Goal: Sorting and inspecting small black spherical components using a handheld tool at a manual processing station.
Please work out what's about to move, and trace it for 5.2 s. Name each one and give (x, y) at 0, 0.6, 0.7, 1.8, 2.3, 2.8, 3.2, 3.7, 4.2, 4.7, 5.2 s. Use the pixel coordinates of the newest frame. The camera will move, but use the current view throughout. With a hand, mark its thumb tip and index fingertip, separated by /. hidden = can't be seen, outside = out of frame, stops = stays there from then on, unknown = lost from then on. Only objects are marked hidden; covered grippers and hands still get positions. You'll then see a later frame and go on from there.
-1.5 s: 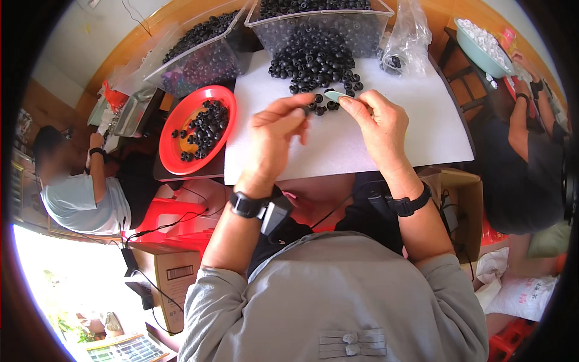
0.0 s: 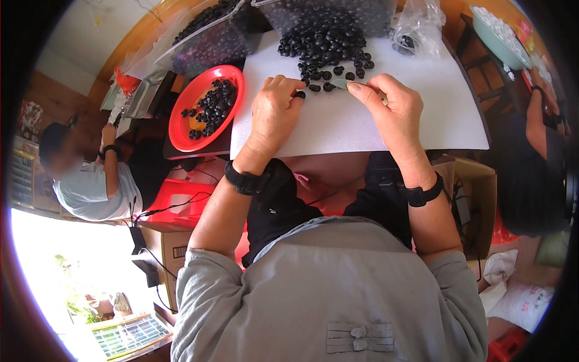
small trimming knife: (345, 84) (355, 79) (356, 61) (333, 83) (332, 86) (331, 87) (331, 88) (328, 91) (333, 84) (331, 86) (329, 91)
black plastic bead: (299, 95) (308, 87) (310, 83) (317, 89) stops
left hand: (301, 97)/(302, 89) (301, 82)/(313, 77) (302, 77)/(316, 72) (310, 87)/(325, 76) stops
right hand: (352, 86)/(370, 97) (361, 80)/(380, 89) (361, 69)/(376, 83) (339, 84)/(358, 96) (337, 85)/(358, 98) (338, 87)/(359, 100) (336, 89)/(360, 102) (334, 90)/(358, 103) (339, 84)/(359, 98) (337, 87)/(360, 101) (336, 91)/(359, 104)

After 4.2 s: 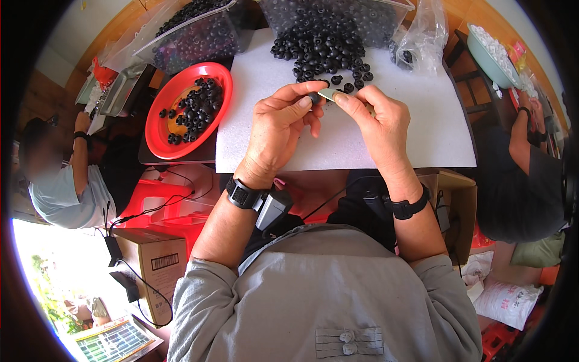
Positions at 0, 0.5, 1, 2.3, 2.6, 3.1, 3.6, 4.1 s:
small trimming knife: (331, 95) (329, 97) (326, 102) (345, 87) (344, 91) (350, 88) (329, 97) (326, 99)
black plastic bead: hidden hidden hidden hidden (311, 92) (316, 100) (316, 103) (315, 106)
left hand: (307, 98)/(321, 84) (307, 97)/(321, 86) (306, 98)/(321, 89) (298, 103)/(307, 91) (305, 99)/(313, 91) (314, 103)/(322, 95) stops
right hand: (339, 96)/(357, 111) (336, 99)/(357, 114) (334, 103)/(355, 117) (351, 91)/(367, 108) (351, 94)/(367, 109) (358, 95)/(361, 89) (336, 96)/(352, 106) (334, 99)/(351, 110)

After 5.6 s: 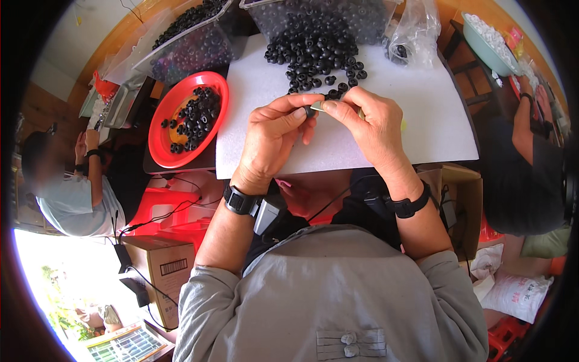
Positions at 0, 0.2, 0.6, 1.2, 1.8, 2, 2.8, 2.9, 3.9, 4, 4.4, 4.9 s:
small trimming knife: (320, 106) (320, 107) (319, 108) (330, 102) (340, 91) (340, 88) (347, 86) (346, 86) (323, 93) (321, 93) (323, 94) (339, 89)
black plastic bead: (308, 110) (308, 112) (308, 112) (313, 112) (258, 108) (189, 117) hidden hidden hidden hidden hidden hidden
black plastic bead: hidden hidden hidden hidden (323, 99) (323, 99) (314, 115) (316, 113) (312, 110) stops
left hand: (302, 110)/(316, 97) (302, 111)/(315, 98) (301, 111)/(315, 100) (307, 112)/(316, 95) (251, 112)/(248, 83) (202, 114)/(202, 98) (305, 118)/(311, 109) (308, 117)/(309, 107) (294, 104)/(300, 97) (294, 103)/(299, 97) (296, 100)/(299, 98) (300, 103)/(305, 98)
right hand: (328, 103)/(351, 118) (327, 104)/(350, 118) (326, 107)/(349, 119) (326, 107)/(352, 114) (341, 99)/(356, 101) (343, 98)/(358, 98) (346, 96)/(360, 95) (346, 96)/(359, 95) (325, 99)/(340, 98) (323, 99)/(340, 99) (324, 100)/(342, 99) (337, 97)/(350, 96)

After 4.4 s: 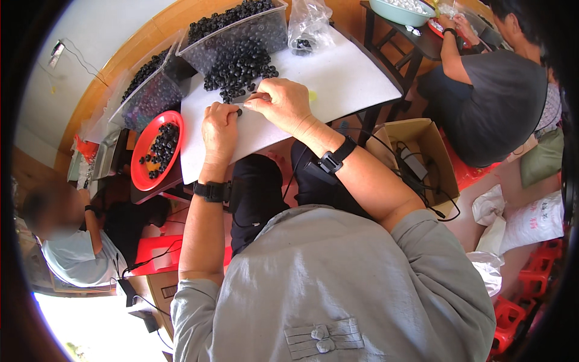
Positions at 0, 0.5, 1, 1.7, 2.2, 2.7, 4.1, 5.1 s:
small trimming knife: (246, 99) (256, 91) (255, 93) (252, 97) (254, 101) (253, 102) (256, 111) (247, 105)
left hand: (233, 113)/(234, 110) (236, 114)/(239, 109) (241, 114)/(239, 110) (239, 111)/(236, 110) (242, 111)/(238, 109) (238, 115)/(236, 113) (240, 124)/(242, 116) (240, 116)/(246, 107)
right hand: (248, 103)/(262, 98) (255, 97)/(266, 93) (254, 99)/(266, 96) (253, 104)/(265, 100) (254, 107)/(266, 102) (256, 106)/(268, 103) (263, 110)/(270, 107) (251, 101)/(265, 105)

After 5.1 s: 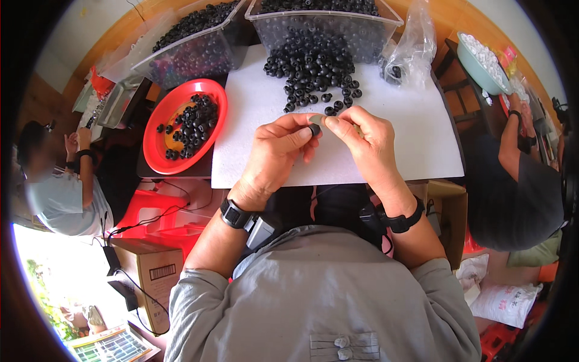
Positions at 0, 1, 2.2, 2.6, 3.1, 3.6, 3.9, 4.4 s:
small trimming knife: (321, 120) (318, 127) (319, 129) (319, 139) stops
black plastic bead: (314, 129) (308, 130) (308, 132) (308, 134) (309, 133) (191, 120) hidden hidden
left hand: (308, 130)/(317, 121) (303, 132)/(315, 119) (304, 133)/(316, 120) (302, 132)/(314, 120) (304, 136)/(316, 122) (198, 117)/(202, 105) (282, 114)/(283, 104) (291, 118)/(288, 110)
right hand: (329, 120)/(340, 129) (326, 126)/(348, 138) (328, 126)/(350, 140) (328, 135)/(350, 146) (327, 134)/(348, 144) (326, 140)/(348, 146) stops

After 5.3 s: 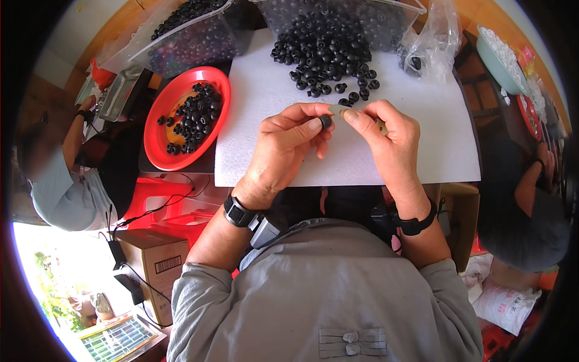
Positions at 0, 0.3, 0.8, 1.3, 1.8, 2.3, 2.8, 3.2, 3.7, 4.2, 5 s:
small trimming knife: (341, 110) (338, 114) (336, 117) (334, 120) (353, 115) (338, 120) (356, 126) (383, 94) (387, 105) (352, 108) (338, 111)
black plastic bead: (325, 121) (323, 121) (322, 123) (321, 123) (320, 121) (325, 125) (247, 99) hidden hidden hidden hidden
black plastic bead: (314, 91) (314, 91) (314, 91) (314, 91) (314, 91) (314, 91) (314, 91) (314, 91) (325, 112) (309, 115) (325, 121)
left hand: (318, 120)/(329, 109) (318, 122)/(331, 107) (316, 122)/(329, 107) (315, 123)/(329, 109) (315, 121)/(329, 109) (318, 125)/(331, 110) (247, 105)/(254, 87) (296, 109)/(297, 92) (324, 118)/(325, 108) (304, 119)/(308, 109) (317, 120)/(327, 109)
right hand: (349, 112)/(364, 123) (347, 115)/(362, 126) (344, 118)/(362, 129) (344, 123)/(363, 131) (354, 121)/(367, 127) (348, 121)/(363, 130) (362, 126)/(373, 129) (392, 103)/(399, 108) (396, 111)/(403, 115) (364, 110)/(375, 120) (348, 114)/(365, 125)

